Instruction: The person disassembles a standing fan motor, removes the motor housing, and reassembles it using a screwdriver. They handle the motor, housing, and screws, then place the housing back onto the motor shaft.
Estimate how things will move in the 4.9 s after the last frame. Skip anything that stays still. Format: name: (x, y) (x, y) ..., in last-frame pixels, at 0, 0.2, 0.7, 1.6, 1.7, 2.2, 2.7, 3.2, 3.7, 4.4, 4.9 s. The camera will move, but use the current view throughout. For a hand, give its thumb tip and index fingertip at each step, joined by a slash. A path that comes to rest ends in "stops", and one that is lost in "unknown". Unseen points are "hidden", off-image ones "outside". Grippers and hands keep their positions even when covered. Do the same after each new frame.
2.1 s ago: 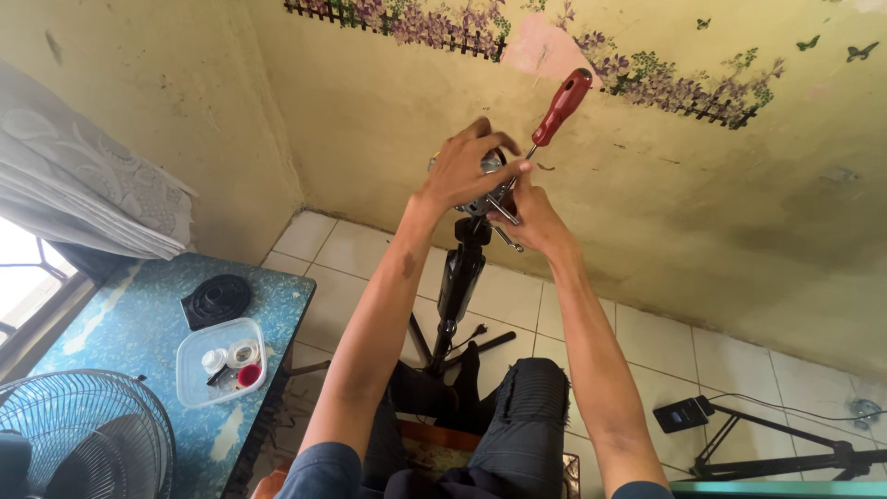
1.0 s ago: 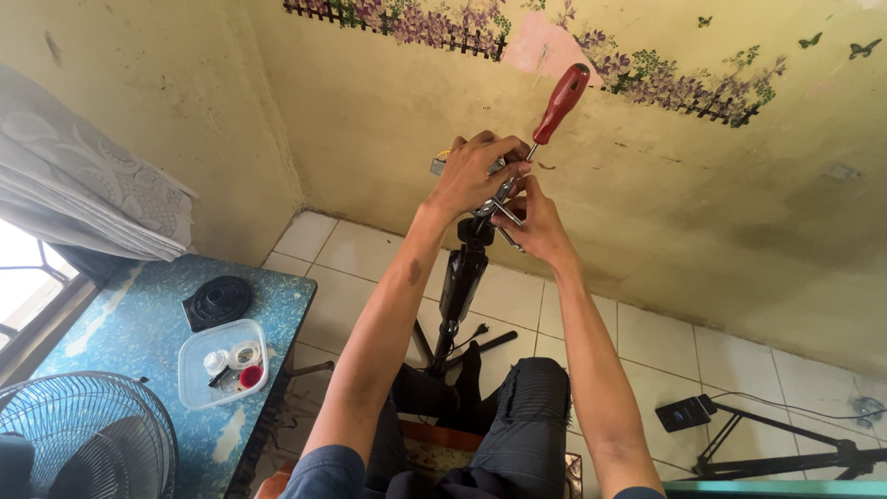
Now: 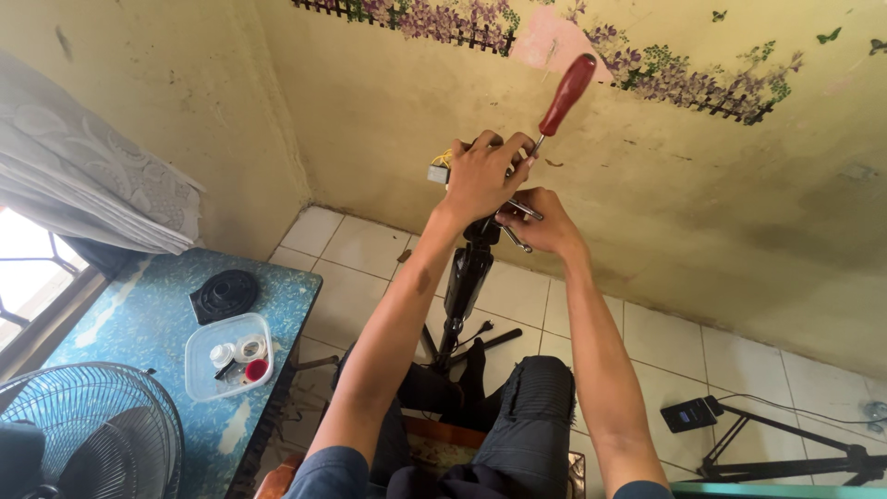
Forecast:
red-handled screwdriver: (559, 111) (556, 109) (555, 114) (555, 113) (558, 114) (548, 114) (555, 115) (542, 116) (532, 108) stops
left hand: (531, 161)/(527, 150) (527, 162)/(523, 151) (533, 170)/(524, 164) (525, 168)/(534, 159) (530, 178)/(533, 164) (529, 173)/(531, 166) (525, 174)/(532, 163) (534, 180)/(512, 172) (519, 165)/(509, 161) stops
right hand: (500, 217)/(500, 210) (501, 221)/(502, 213) (500, 221)/(502, 215) (500, 222)/(502, 215) (499, 219)/(499, 211) (568, 162)/(560, 148) (548, 121)/(561, 88) (536, 117)/(543, 84) (528, 111)/(548, 51) (533, 99)/(551, 46) (526, 118)/(530, 101)

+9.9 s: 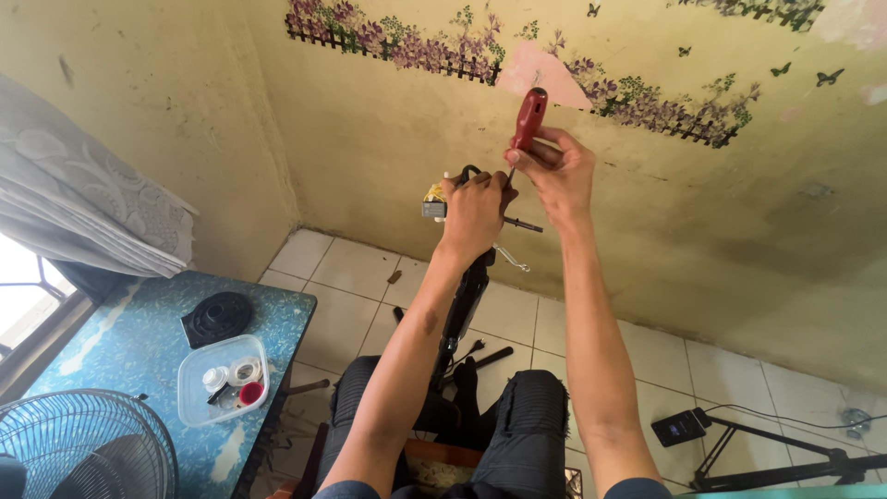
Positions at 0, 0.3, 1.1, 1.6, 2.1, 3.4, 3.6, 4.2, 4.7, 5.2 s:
red-handled screwdriver: (524, 134) (522, 138) (531, 138) (530, 140) (534, 139) (525, 133) (526, 132) (535, 128) (624, 142) (464, 258)
left hand: (509, 188)/(501, 190) (509, 190)/(500, 194) (511, 192)/(509, 196) (503, 199)/(511, 202) (512, 196)/(509, 193) (505, 193)/(509, 188) (507, 190)/(509, 181) (508, 193)/(504, 186) (495, 210)/(504, 196) (426, 309)/(431, 286)
right hand: (516, 152)/(523, 127) (518, 149)/(520, 126) (522, 148)/(522, 124) (525, 154)/(525, 119) (521, 152)/(521, 129) (517, 149)/(512, 126) (516, 145)/(509, 138) (527, 142)/(528, 123) (605, 153)/(630, 115) (438, 276)/(455, 233)

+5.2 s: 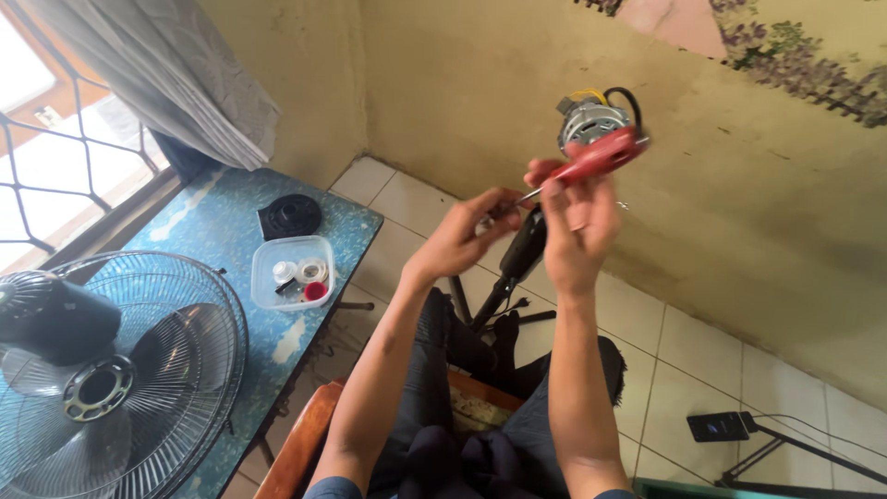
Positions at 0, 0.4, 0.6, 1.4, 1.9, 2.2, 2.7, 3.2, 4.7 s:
red-handled screwdriver: (571, 172) (530, 178) (556, 165) (560, 161) (544, 154) (536, 148) (482, 142) (375, 191) (373, 209)
left hand: (517, 220)/(524, 200) (538, 216)/(530, 201) (571, 203)/(561, 175) (567, 181)/(564, 161) (559, 179)/(535, 200) (550, 176)/(551, 170) (472, 183)/(471, 188) (372, 230)/(381, 224) (289, 239)/(296, 234)
right hand: (546, 181)/(570, 143) (604, 209)/(628, 208) (612, 210)/(623, 207) (578, 183)/(577, 185) (583, 189)/(583, 184) (595, 186)/(595, 178) (478, 188)/(479, 170) (367, 215)/(374, 221) (365, 206)/(388, 186)

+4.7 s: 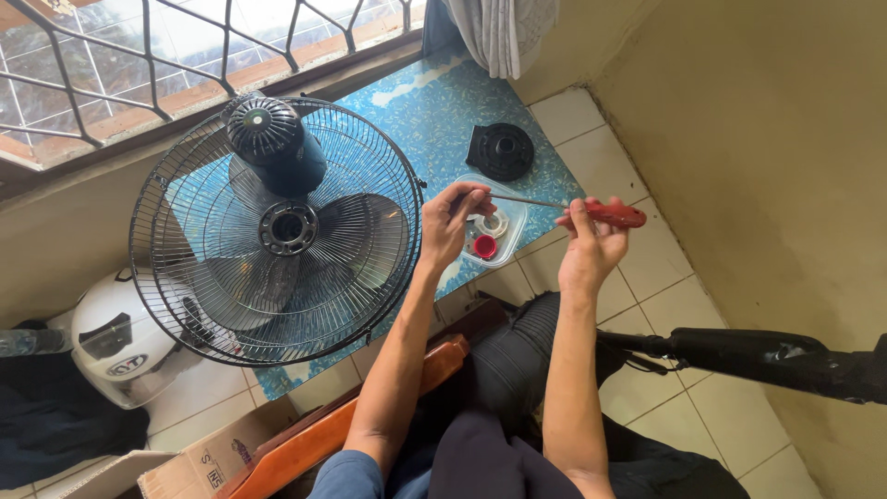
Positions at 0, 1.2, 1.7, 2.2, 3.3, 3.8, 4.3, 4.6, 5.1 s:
red-handled screwdriver: (579, 211) (524, 219) (532, 229) (568, 244) outside (874, 433) (841, 426) (835, 419) (831, 409)
fan motor on black stand: (818, 367) (818, 367) (818, 367) (818, 367) (818, 367) outside outside outside outside
left hand: (478, 192)/(487, 189) (470, 224)/(470, 231) (468, 224)/(468, 229) (523, 230)/(524, 218) outside (826, 361)/(839, 324) (808, 348)/(830, 310) (804, 360)/(829, 317) (820, 384)/(824, 337)
right hand: (577, 207)/(611, 194) (517, 223)/(523, 227) (523, 229)/(527, 232) (547, 241)/(550, 228) outside outside (861, 404)/(850, 385) (846, 397)/(847, 378) (844, 392)/(820, 363)

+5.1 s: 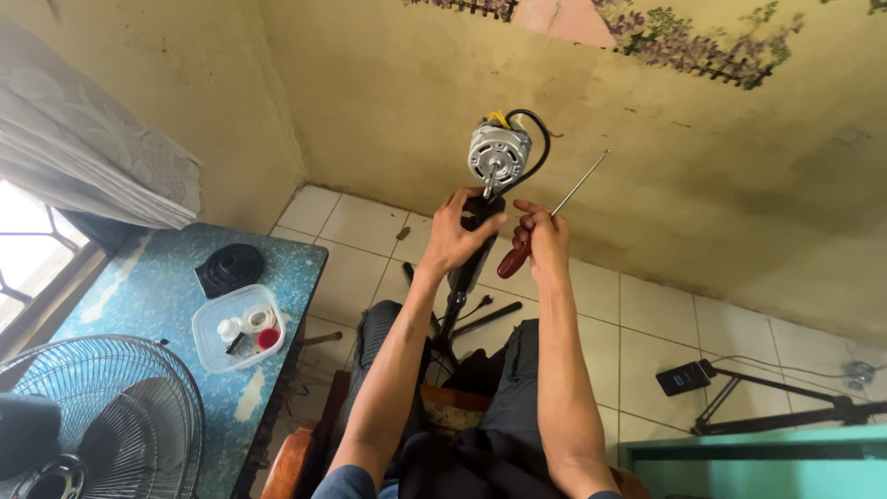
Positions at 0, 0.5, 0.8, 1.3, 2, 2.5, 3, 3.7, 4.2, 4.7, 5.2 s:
red-handled screwdriver: (545, 223) (528, 220) (526, 224) (533, 223) (555, 223) (571, 222) (571, 199) (583, 193) (605, 214) (594, 212) (573, 226)
fan motor on black stand: (499, 152) (505, 153) (498, 161) (498, 180) (508, 197) (525, 171) (519, 159) (524, 134) (544, 149) (537, 154) (523, 164)
left hand: (501, 219)/(482, 193) (494, 207)/(500, 203) (488, 217)/(494, 216) (491, 226)/(490, 213) (491, 228)/(464, 179) (498, 202)/(491, 164) (527, 197)/(477, 172) (518, 174)/(492, 142) (535, 190)/(524, 169) (527, 195)/(521, 179) (512, 206)/(509, 187)
right hand: (538, 209)/(517, 205) (506, 197)/(497, 211) (501, 209)/(491, 213) (497, 222)/(491, 218) (497, 228)/(500, 222) (532, 204)/(538, 200) (537, 180)/(536, 174) (542, 163)/(552, 153) (554, 185)/(578, 169) (544, 193)/(564, 193) (524, 202)/(540, 214)

